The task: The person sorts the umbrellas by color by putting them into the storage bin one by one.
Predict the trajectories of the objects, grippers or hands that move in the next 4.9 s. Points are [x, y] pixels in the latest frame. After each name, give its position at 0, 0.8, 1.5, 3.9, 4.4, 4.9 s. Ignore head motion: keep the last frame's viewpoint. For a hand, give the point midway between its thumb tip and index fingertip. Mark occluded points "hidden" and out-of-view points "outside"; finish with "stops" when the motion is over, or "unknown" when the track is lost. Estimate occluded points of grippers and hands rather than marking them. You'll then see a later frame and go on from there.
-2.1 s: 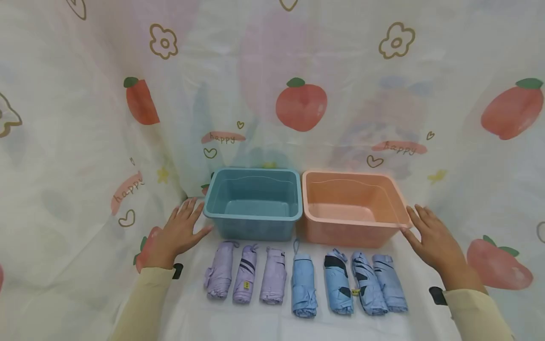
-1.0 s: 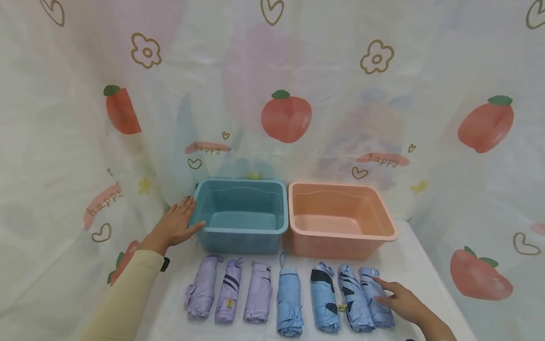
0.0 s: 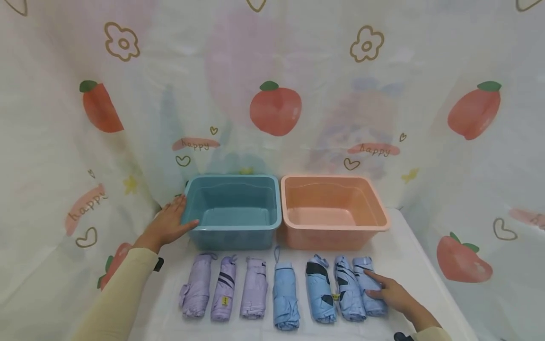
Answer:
periwinkle folded umbrella with thin stripes: [370, 287] [392, 276] [344, 203] [299, 216] stops
right hand: [372, 279] [395, 269] [349, 199] [305, 217] [314, 199] [348, 203]

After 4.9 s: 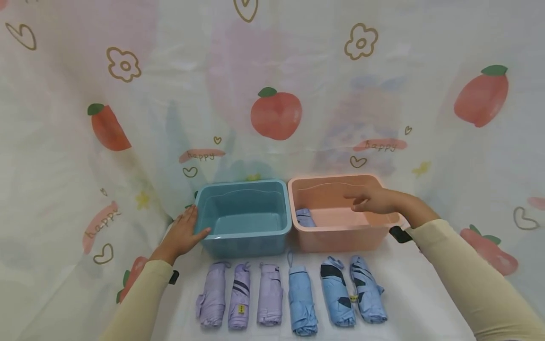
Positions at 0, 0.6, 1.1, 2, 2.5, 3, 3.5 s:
blue folded umbrella with black pattern and yellow tag: [367, 289] [367, 289] [365, 290] [375, 287] [388, 258] [378, 205] [351, 203]
right hand: [355, 202] [379, 257] [370, 280] [374, 273] [390, 246] [380, 198] [353, 198]

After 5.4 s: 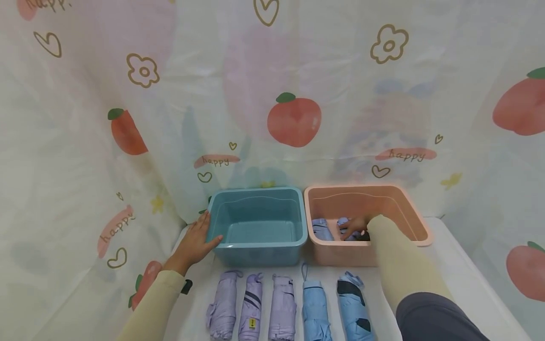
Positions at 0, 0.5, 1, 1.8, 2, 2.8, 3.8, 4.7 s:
blue folded umbrella with wide black band: [355, 308] [355, 308] [355, 308] [355, 308] [355, 308] [355, 312] [378, 298] [400, 215]

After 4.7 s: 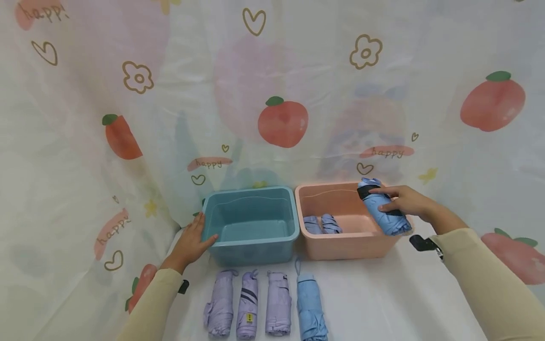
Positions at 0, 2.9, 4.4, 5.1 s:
blue folded umbrella with wide black band: [383, 207] hidden [347, 224] [347, 224]

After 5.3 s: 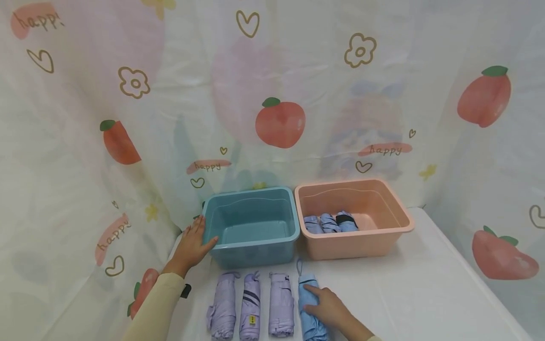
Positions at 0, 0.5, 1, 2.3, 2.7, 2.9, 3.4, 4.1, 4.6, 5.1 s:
plain sky-blue folded umbrella: [312, 308] [318, 307] [351, 294] [379, 198] [373, 207] [371, 211] [365, 216] [360, 220] stops
right hand: [313, 295] [319, 296] [348, 278] [376, 192] [375, 204] [374, 208] [374, 216] [368, 221] [365, 218] unknown

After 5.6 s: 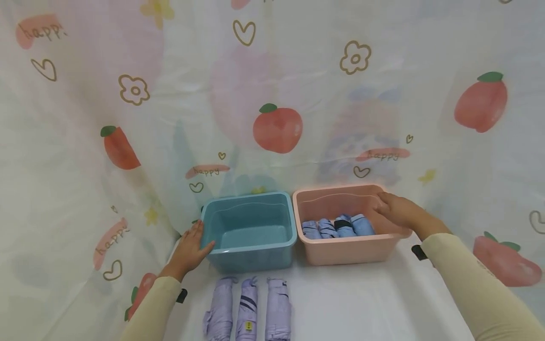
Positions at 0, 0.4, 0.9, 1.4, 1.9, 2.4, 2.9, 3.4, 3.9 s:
right hand: [383, 199] [384, 210] stops

